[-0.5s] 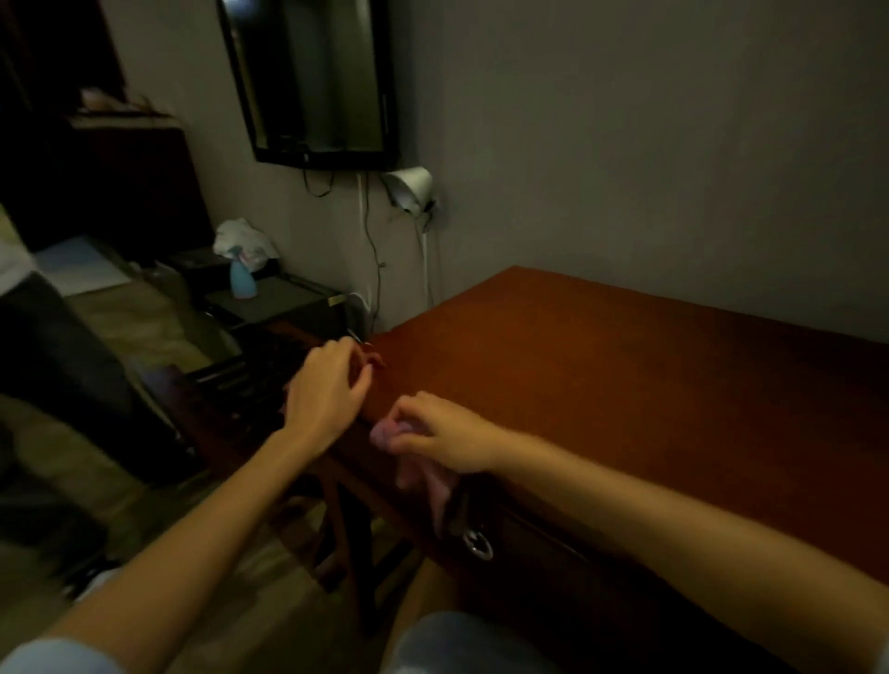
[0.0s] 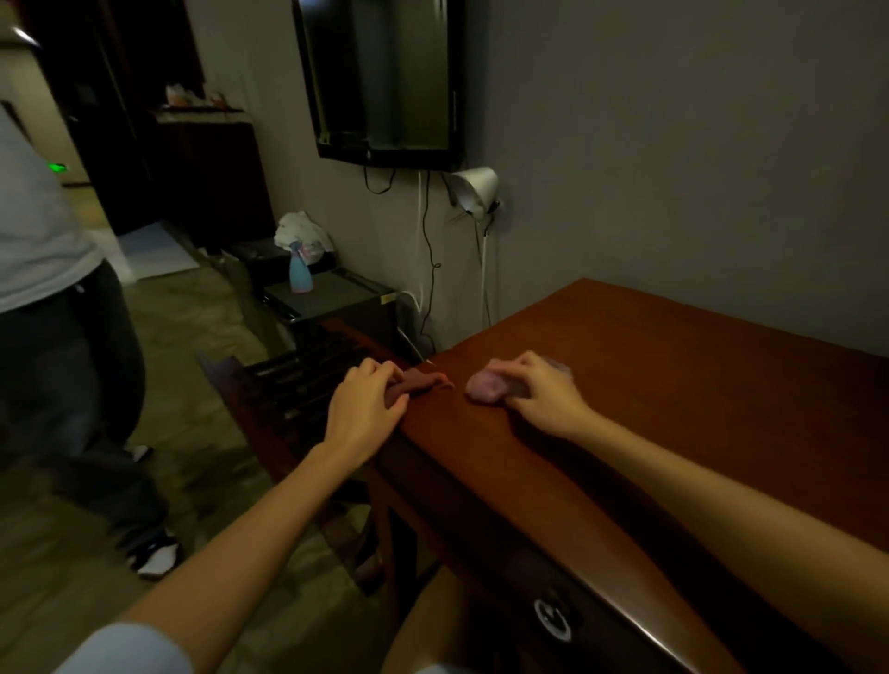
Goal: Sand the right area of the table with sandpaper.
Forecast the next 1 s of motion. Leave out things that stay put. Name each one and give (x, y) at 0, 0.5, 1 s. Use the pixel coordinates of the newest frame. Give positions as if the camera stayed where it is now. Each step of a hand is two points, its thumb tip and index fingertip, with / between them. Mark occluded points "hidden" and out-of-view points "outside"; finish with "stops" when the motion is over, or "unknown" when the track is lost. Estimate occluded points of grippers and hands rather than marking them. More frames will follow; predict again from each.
pink-purple cloth: (503, 382) (444, 417) (440, 391)
left hand: (407, 391)/(401, 375) (423, 382)/(419, 369) (448, 396)/(436, 375)
right hand: (505, 397)/(487, 366) (468, 395)/(438, 382) (450, 376)/(442, 372)

